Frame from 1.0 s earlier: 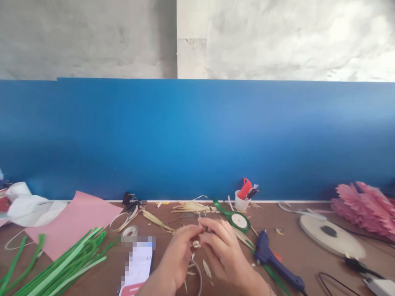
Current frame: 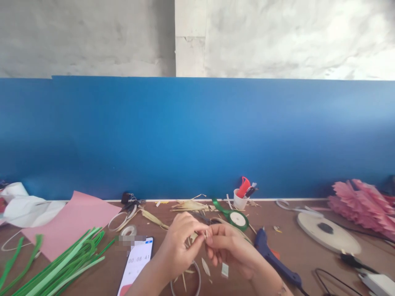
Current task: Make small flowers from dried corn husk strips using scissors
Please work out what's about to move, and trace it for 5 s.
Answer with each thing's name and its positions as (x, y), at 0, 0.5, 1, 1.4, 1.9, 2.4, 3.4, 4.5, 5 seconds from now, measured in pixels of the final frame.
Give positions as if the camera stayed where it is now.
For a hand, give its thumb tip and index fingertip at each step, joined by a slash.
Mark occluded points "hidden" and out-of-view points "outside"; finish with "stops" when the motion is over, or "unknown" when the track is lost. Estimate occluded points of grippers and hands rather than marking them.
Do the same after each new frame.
small pale corn husk petal: (205, 234) (204, 232) (205, 232) (203, 232) (201, 232) (204, 230) (207, 232) (204, 232) (199, 227)
left hand: (200, 233)/(208, 235) (198, 231)/(203, 235) (200, 230)/(206, 233) (196, 230)/(201, 235) (199, 235)/(196, 235) (198, 234)/(199, 231) (197, 233)/(201, 244) (194, 231)/(201, 239) (197, 222)/(199, 229)
right hand: (204, 240)/(209, 245) (206, 234)/(207, 239) (204, 225)/(208, 235) (202, 232)/(202, 226) (208, 234)/(201, 235) (213, 232)/(211, 237) (217, 233)/(212, 236) (210, 234)/(209, 243) (197, 231)/(201, 242)

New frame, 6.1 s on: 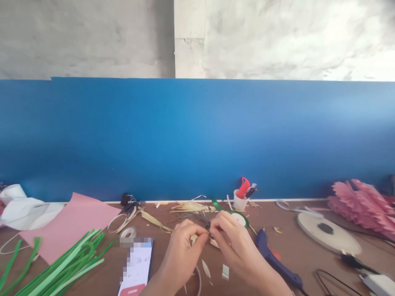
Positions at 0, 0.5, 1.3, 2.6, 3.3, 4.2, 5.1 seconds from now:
small pale corn husk petal: (209, 233) (210, 236) (200, 230) (186, 213) (196, 225) (200, 225) (201, 227)
small pale corn husk petal: (188, 273) (188, 273) (188, 273) (185, 259) (201, 227) (205, 222) (203, 225)
left hand: (206, 234)/(211, 245) (216, 235)/(213, 257) (209, 234)/(198, 240) (186, 211)/(186, 217) (193, 223)/(195, 230) (194, 226)/(198, 232) (196, 226)/(199, 231)
right hand: (218, 225)/(215, 236) (210, 227)/(217, 242) (200, 224)/(209, 235) (191, 256)/(186, 261) (200, 229)/(204, 235) (201, 226)/(205, 229) (206, 227)/(205, 233)

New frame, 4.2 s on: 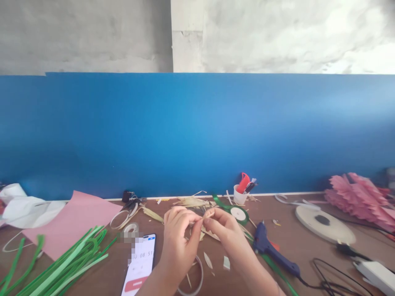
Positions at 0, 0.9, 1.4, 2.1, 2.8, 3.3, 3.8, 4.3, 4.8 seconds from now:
small pale corn husk petal: (207, 216) (205, 219) (206, 221) (208, 219) (203, 217) (204, 221) (201, 211) (203, 219) (204, 217)
left hand: (196, 221)/(200, 226) (198, 220)/(201, 225) (198, 221)/(205, 223) (194, 218)/(199, 224) (196, 218)/(201, 222) (199, 225)/(200, 237) (194, 221)/(197, 230) (195, 219)/(201, 226) (195, 220)/(203, 222)
right hand: (204, 220)/(207, 223) (208, 221)/(207, 227) (207, 221)/(209, 229) (206, 223)/(205, 224) (209, 219)/(205, 227) (211, 222)/(208, 228) (221, 216)/(218, 216) (209, 217)/(205, 225) (212, 221)/(208, 230)

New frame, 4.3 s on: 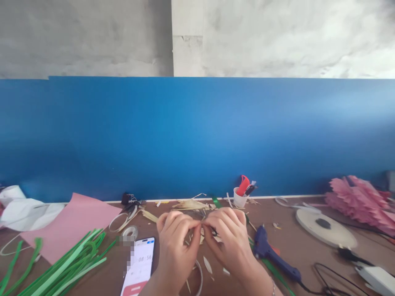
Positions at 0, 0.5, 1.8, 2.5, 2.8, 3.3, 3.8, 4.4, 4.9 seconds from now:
small pale corn husk petal: (201, 223) (202, 221) (200, 221) (201, 224) (196, 217) (204, 221) (207, 224) (188, 206) (182, 202)
small pale corn husk petal: (203, 222) (204, 220) (203, 220) (202, 221) (197, 213) (204, 219) (208, 222) (188, 203) (181, 199)
left hand: (195, 222)/(200, 229) (195, 223)/(203, 225) (194, 221)/(200, 227) (194, 225)/(199, 236) (193, 221)/(195, 230) (205, 224)/(202, 237) (208, 227)/(205, 239) (190, 210)/(188, 219) (183, 206)/(182, 214)
right hand: (208, 220)/(205, 228) (212, 224)/(207, 234) (211, 222)/(205, 225) (209, 223)/(207, 232) (228, 211)/(225, 215) (206, 222)/(206, 228) (209, 220)/(211, 229) (225, 274)/(221, 284) (182, 263)/(182, 266)

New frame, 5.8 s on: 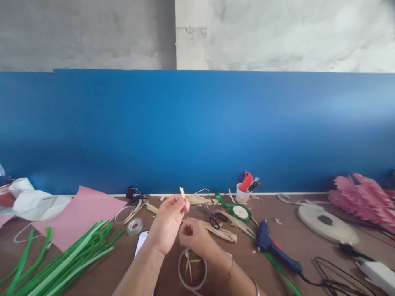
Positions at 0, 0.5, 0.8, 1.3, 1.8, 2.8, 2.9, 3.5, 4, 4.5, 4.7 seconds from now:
small pale corn husk petal: (183, 193) (177, 189) (173, 187) (170, 185) (169, 186) (190, 204) (192, 208) (200, 196) (198, 197) (204, 206) (203, 206)
small pale corn husk petal: (181, 191) (176, 188) (172, 186) (168, 184) (168, 185) (190, 202) (192, 206) (200, 194) (198, 194) (206, 204) (205, 204)
thin wire stem: hidden hidden (201, 205) (198, 185) (187, 210) (190, 231) (190, 237) hidden hidden hidden hidden
left hand: (184, 199)/(182, 208) (180, 195)/(179, 203) (175, 192)/(177, 197) (172, 190)/(173, 193) (173, 191)/(173, 193) (190, 212)/(191, 221) (194, 215)/(195, 225) (199, 210)/(201, 214) (197, 207)/(197, 216) (204, 212)/(198, 219) (202, 210)/(197, 218)
right hand: (181, 241)/(179, 243) (192, 213)/(194, 206) (196, 216)/(197, 211) (211, 205)/(207, 209) (195, 226)/(194, 229) (199, 208)/(193, 210) (195, 215)/(191, 216) (197, 201)/(202, 211) (196, 203)/(199, 212) (205, 196)/(208, 208) (205, 196)/(209, 208)

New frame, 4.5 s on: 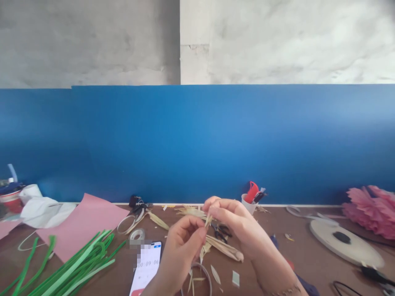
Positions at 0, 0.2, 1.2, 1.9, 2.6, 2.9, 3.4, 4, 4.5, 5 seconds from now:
small pale corn husk petal: (209, 219) (208, 219) (200, 215) (193, 212) (198, 212) (198, 213) (198, 214) (197, 215) (194, 211) (199, 215)
small pale corn husk petal: (210, 216) (210, 216) (203, 215) (198, 208) (201, 210) (201, 212) (202, 214) (199, 212) (199, 208) (202, 216)
left hand: (208, 225)/(203, 232) (207, 223)/(202, 231) (202, 220)/(194, 230) (197, 220)/(191, 230) (201, 220)/(193, 230) (201, 220)/(195, 228) (200, 219)/(195, 227) (198, 219)/(193, 230) (199, 216)/(194, 231) (202, 221)/(194, 233)
right hand: (209, 207)/(212, 221) (209, 207)/(214, 220) (213, 218)/(207, 213) (213, 209)/(210, 210) (211, 216)/(204, 210) (212, 214)/(205, 217) (211, 215)/(204, 219) (203, 219)/(199, 226) (207, 217)/(203, 206) (208, 217)/(202, 224)

